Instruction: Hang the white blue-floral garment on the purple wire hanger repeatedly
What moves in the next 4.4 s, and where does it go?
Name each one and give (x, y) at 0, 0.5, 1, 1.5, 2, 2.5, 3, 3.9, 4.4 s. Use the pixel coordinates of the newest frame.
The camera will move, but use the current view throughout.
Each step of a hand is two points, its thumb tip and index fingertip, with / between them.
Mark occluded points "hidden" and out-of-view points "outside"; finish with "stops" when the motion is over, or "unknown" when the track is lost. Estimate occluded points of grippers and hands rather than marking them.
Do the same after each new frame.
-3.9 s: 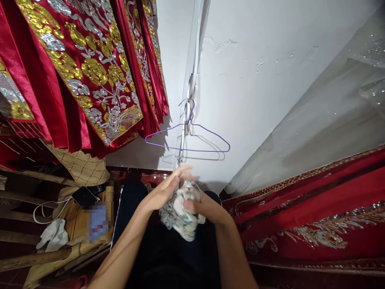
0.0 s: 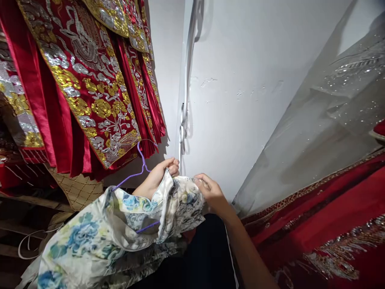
white blue-floral garment: (123, 237) (173, 189) (168, 194) (166, 196) (178, 186) (175, 190) (166, 190) (163, 185) (174, 201)
purple wire hanger: (137, 197) (173, 150) (166, 161) stops
right hand: (195, 182)/(191, 181) (226, 152)/(225, 153) (183, 205)/(179, 215) (174, 211)/(175, 222) (169, 219)/(165, 223) (185, 193)/(186, 200) (183, 161)/(183, 165) (176, 204)/(174, 211) (176, 224)/(180, 235)

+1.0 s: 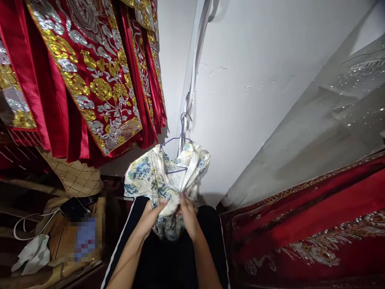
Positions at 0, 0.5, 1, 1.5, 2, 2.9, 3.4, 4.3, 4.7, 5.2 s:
white blue-floral garment: (167, 185) (165, 186) (177, 178) (174, 181) (165, 181) (163, 176) (172, 192) (175, 200) (164, 203) (167, 189)
purple wire hanger: (177, 154) (177, 154) (177, 154) (177, 154) (177, 154) (177, 154) (177, 154) (177, 154) (177, 154) (191, 155)
left hand: (166, 200)/(164, 193) (138, 194)/(129, 190) (170, 213)/(173, 205) (175, 213)/(176, 216) (164, 210)/(164, 215) (119, 163)/(122, 164) (152, 185)/(153, 186) (159, 199)/(154, 203) (135, 192)/(134, 189) (150, 161)/(157, 157)
right hand: (182, 195)/(177, 205) (172, 201)/(173, 211) (168, 208)/(163, 212) (185, 184)/(185, 191) (185, 153)/(185, 157) (175, 195)/(172, 201) (173, 213)/(177, 223) (197, 164)/(199, 158) (195, 176)/(195, 177) (191, 182)/(193, 183)

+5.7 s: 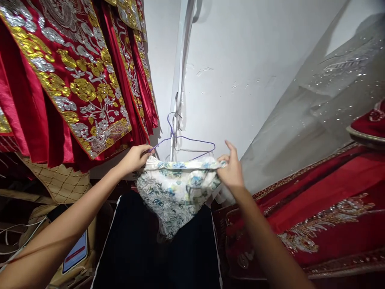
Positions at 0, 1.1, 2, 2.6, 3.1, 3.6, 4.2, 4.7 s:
white blue-floral garment: (177, 189) (168, 178) (171, 176) (154, 224) (131, 207) (165, 181) (162, 185) (160, 186)
purple wire hanger: (180, 149) (169, 147) (167, 143) (145, 159) (147, 181) (165, 152) (171, 152) (171, 152)
left hand: (153, 155)/(156, 157) (128, 155)/(132, 151) (133, 171)/(135, 158) (152, 157)/(152, 157) (159, 155)/(163, 150) (151, 190)/(148, 183) (157, 202)/(154, 193) (168, 207)/(162, 195)

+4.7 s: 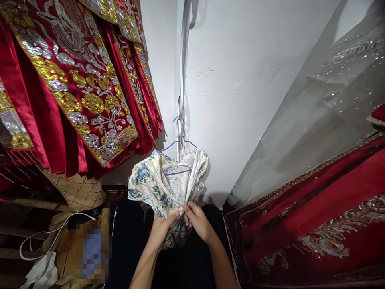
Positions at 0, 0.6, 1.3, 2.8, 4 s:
white blue-floral garment: (168, 189) (171, 190) (168, 190) (170, 177) (184, 237)
left hand: (178, 210)/(171, 198) (179, 211)/(175, 200) (157, 207)/(145, 199) (127, 149)/(129, 150) (194, 215)/(196, 216)
right hand: (184, 204)/(187, 214) (187, 205)/(189, 212) (191, 201)/(191, 214) (174, 176)/(175, 186) (194, 195)/(178, 202)

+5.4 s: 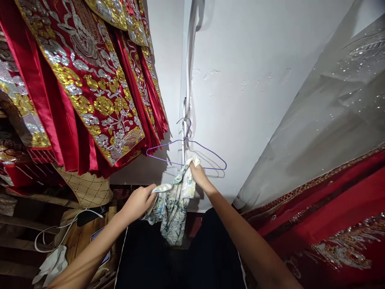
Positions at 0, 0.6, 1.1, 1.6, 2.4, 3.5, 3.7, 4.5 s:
white blue-floral garment: (174, 202) (179, 201) (193, 190) (187, 190) (175, 236) (182, 177) (187, 185) (184, 183)
purple wire hanger: (186, 155) (195, 160) (188, 156) (186, 152) (171, 177) (179, 145) (184, 160) (187, 155)
left hand: (158, 196)/(155, 199) (155, 159)/(166, 152) (153, 149)/(158, 145) (153, 154)/(153, 146) (175, 173)/(179, 164) (180, 193)/(182, 189) (184, 199)/(185, 205) (189, 165)/(176, 163)

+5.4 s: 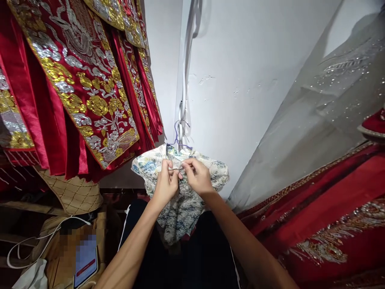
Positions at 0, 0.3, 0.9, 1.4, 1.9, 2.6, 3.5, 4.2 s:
white blue-floral garment: (179, 186) (190, 186) (174, 208) (176, 214) (183, 234) (184, 209) (168, 198) (174, 200)
purple wire hanger: (179, 154) (179, 154) (179, 154) (179, 154) (179, 154) (179, 154) (186, 160) (193, 160)
left hand: (180, 174)/(176, 170) (180, 189)/(181, 191) (150, 180)/(146, 190) (191, 223)/(192, 230) (172, 209)/(178, 219) (172, 207)/(167, 210) (136, 178)/(138, 177) (152, 157)/(158, 148)
right hand: (187, 162)/(184, 164) (246, 154)/(242, 155) (222, 197)/(223, 199) (185, 197)/(170, 207) (173, 222)/(176, 232) (202, 174)/(197, 172) (196, 177)/(192, 179) (195, 183)/(192, 184)

